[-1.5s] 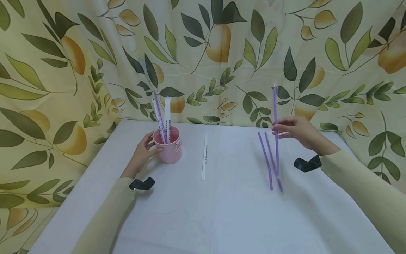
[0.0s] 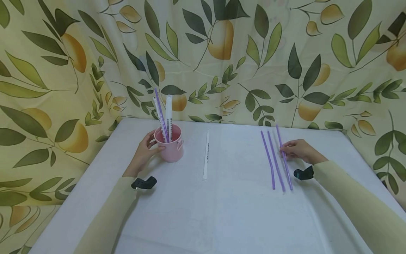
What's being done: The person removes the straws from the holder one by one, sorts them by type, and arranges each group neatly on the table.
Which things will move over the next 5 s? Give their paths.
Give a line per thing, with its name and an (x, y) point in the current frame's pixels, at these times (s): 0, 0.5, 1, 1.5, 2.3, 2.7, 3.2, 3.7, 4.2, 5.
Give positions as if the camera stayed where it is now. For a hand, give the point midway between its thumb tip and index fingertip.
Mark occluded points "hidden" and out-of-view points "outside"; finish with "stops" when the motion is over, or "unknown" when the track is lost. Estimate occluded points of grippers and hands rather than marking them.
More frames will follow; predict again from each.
right hand: (287, 149) (287, 151) (286, 152) (287, 152) (288, 137) (275, 128) (240, 119) (206, 116) (184, 116) (167, 117)

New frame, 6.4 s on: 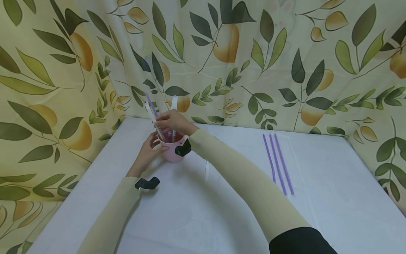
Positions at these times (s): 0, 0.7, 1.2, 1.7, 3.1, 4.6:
white paper-wrapped straw: (157, 126) (164, 108) (176, 90) (200, 108) (215, 154) (213, 157)
right hand: (162, 124) (167, 101) (181, 85) (204, 99) (223, 140) (222, 144)

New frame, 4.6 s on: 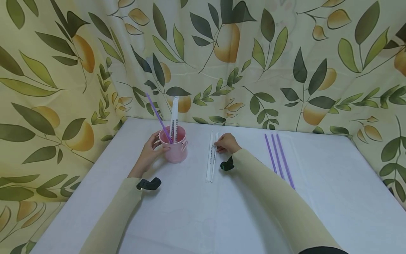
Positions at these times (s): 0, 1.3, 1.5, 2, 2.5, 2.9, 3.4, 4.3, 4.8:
white paper-wrapped straw: (176, 124) (176, 124) (176, 124) (176, 124) (176, 124) (176, 125) (175, 123) (178, 111) (182, 97)
right hand: (223, 144) (219, 114) (212, 107) (191, 110) (185, 114) (182, 121) (182, 122) (184, 107) (190, 94)

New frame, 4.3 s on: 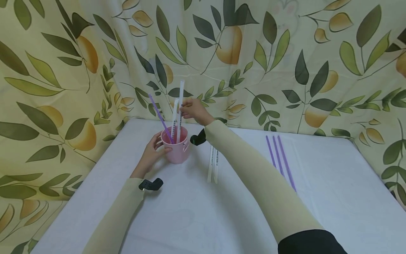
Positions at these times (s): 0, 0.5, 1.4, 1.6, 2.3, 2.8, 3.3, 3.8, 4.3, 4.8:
white paper-wrapped straw: (180, 112) (185, 98) (204, 110) (211, 118) (226, 139) (227, 149) (226, 151) (225, 154) (224, 156) (224, 157)
right hand: (186, 108) (192, 95) (210, 110) (216, 116) (232, 132) (234, 140) (233, 143) (232, 145) (232, 148) (231, 149)

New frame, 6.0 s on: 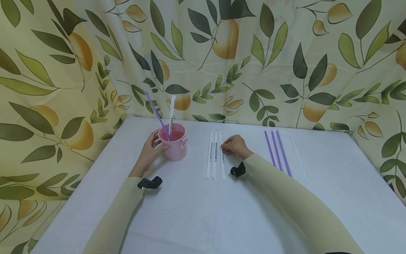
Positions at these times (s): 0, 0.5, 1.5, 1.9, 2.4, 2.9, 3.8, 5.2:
right hand: (229, 146) (230, 145) (221, 120) (199, 114) (175, 118) (171, 122) (166, 113) (161, 119)

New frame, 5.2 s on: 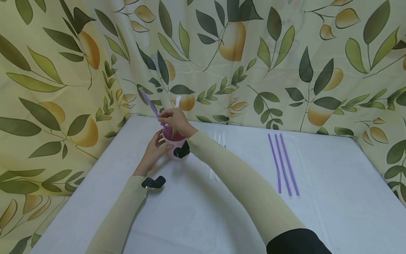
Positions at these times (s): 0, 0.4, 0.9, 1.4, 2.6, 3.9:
purple straw: (158, 116) (164, 111) (173, 100) (187, 90) (225, 102) (283, 149)
right hand: (166, 119) (170, 110) (179, 97) (193, 87) (231, 98) (288, 136)

